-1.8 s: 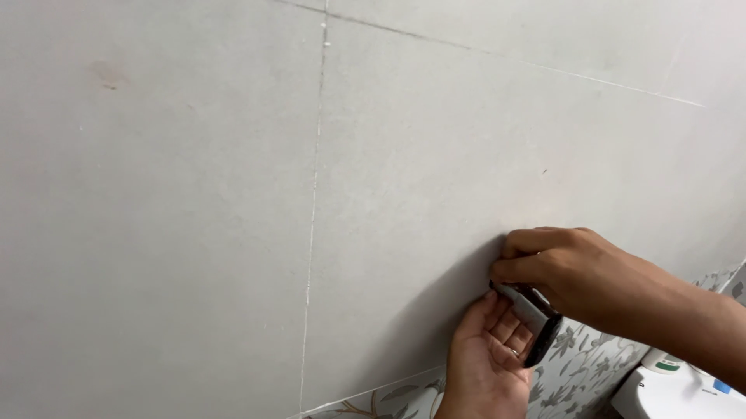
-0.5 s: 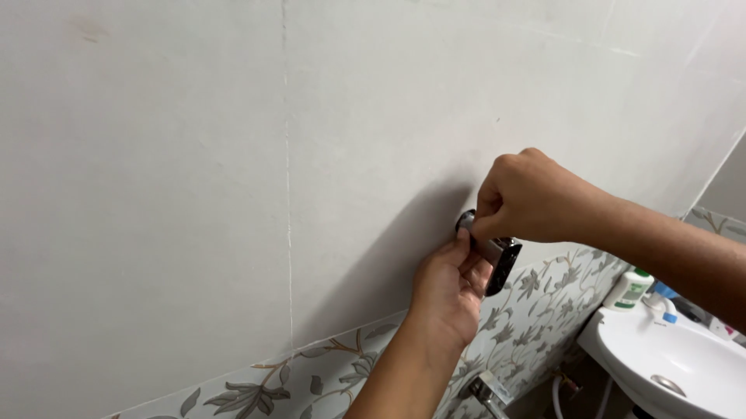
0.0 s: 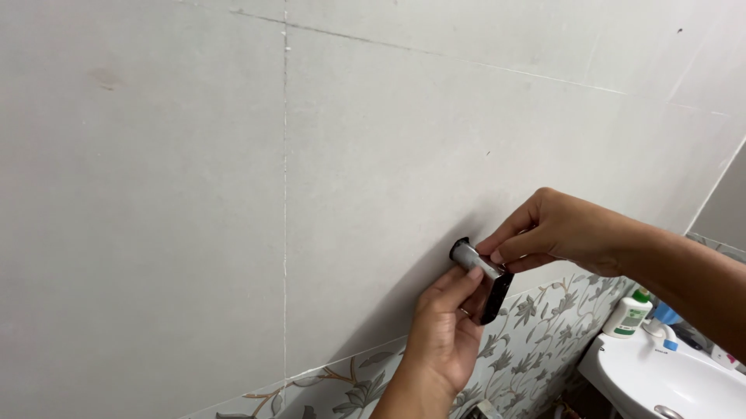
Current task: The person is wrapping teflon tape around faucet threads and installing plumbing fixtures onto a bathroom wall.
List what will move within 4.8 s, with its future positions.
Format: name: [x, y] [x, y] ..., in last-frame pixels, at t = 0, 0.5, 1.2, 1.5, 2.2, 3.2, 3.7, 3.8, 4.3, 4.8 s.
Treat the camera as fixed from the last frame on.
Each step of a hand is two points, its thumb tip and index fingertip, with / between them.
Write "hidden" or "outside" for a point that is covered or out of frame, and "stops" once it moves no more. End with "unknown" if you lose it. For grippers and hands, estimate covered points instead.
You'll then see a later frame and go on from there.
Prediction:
left hand: [474, 267]/[477, 264] [467, 263]/[470, 266] [467, 263]/[480, 271] [466, 265]/[479, 273] [456, 266]/[475, 271] [450, 264]/[468, 270] [452, 263]/[467, 263] [450, 265]/[467, 265] [444, 282]/[447, 274] [451, 327]/[445, 252]
right hand: [492, 254]/[485, 253] [493, 252]/[494, 256] [482, 255]/[490, 262] [484, 249]/[494, 258] [476, 249]/[487, 261] [472, 246]/[483, 263] [477, 261]/[484, 269] [468, 261]/[484, 272] [464, 248]/[475, 260] [465, 244]/[475, 259]

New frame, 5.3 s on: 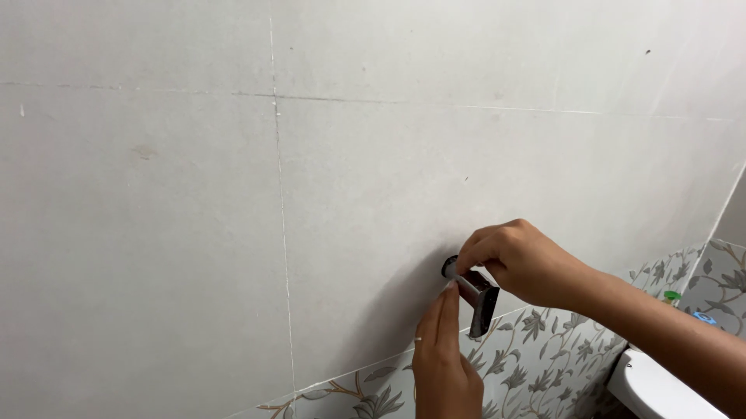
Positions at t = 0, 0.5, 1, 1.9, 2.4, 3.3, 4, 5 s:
chrome faucet valve with lever handle: [476, 291] [474, 291] [483, 286] [501, 276] [517, 287] [537, 280] [519, 281] [518, 286]
left hand: [446, 352]/[446, 284] [453, 341]/[445, 279] [471, 314]/[476, 274] [497, 297]/[500, 264] [516, 275]/[505, 273] [549, 290]/[525, 262] [536, 262]/[515, 262] [510, 263]/[502, 262]
right hand: [477, 261]/[452, 267] [465, 266]/[445, 268] [501, 274]/[477, 265] [522, 279]/[490, 258] [541, 282]/[508, 271] [548, 291]/[537, 269] [524, 275]/[505, 264] [526, 267]/[513, 259]

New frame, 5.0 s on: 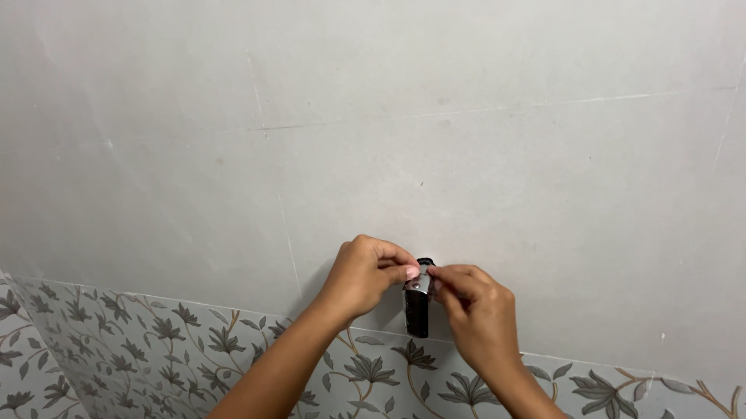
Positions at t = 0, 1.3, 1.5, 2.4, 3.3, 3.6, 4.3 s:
chrome faucet valve with lever handle: [418, 293] [411, 287] [412, 282] [398, 284] [378, 288] [383, 289] [393, 290]
left hand: [416, 268]/[417, 266] [406, 261]/[405, 267] [405, 258]/[406, 265] [379, 276]/[389, 267] [359, 293]/[385, 278] [351, 295]/[380, 278] [365, 295]/[386, 281]
right hand: [442, 281]/[432, 268] [421, 268]/[423, 271] [421, 256]/[424, 261] [426, 267]/[402, 258] [372, 268]/[369, 268] [396, 258]/[384, 270] [415, 291]/[410, 274]

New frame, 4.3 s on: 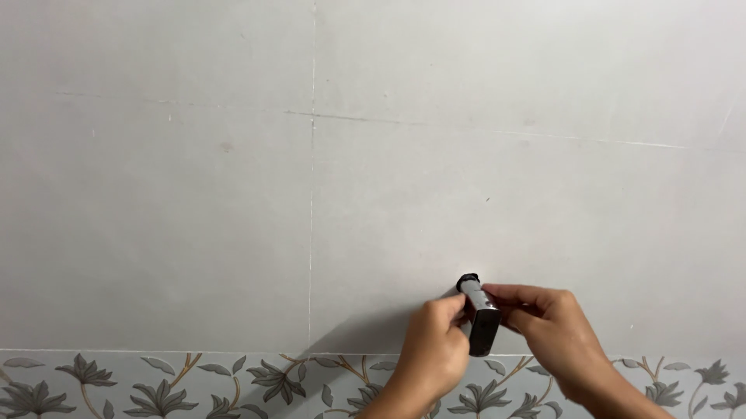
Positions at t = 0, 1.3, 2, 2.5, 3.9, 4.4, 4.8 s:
chrome faucet valve with lever handle: [480, 311] [522, 329] [517, 319] [526, 319] stops
left hand: [458, 320]/[471, 302] [490, 370]/[491, 336] [495, 349]/[481, 337] [456, 353]/[475, 341] [478, 354]/[478, 345] [483, 356]/[478, 351] [491, 351]/[475, 356]
right hand: [506, 309]/[488, 290] [487, 330]/[481, 293] [491, 340]/[476, 287] [475, 358]/[478, 347] [495, 347]/[478, 342] [491, 334]/[478, 350] [514, 340]/[494, 365]

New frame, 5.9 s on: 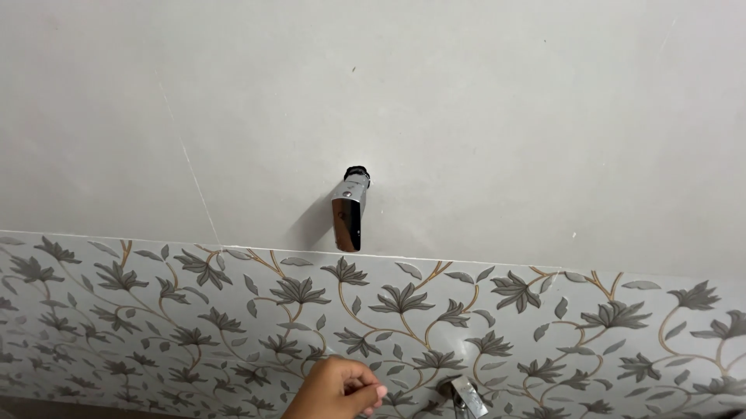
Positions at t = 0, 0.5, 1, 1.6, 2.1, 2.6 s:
chrome faucet valve with lever handle: [350, 204] [350, 204] [350, 204] [366, 192] [352, 232] [352, 232]

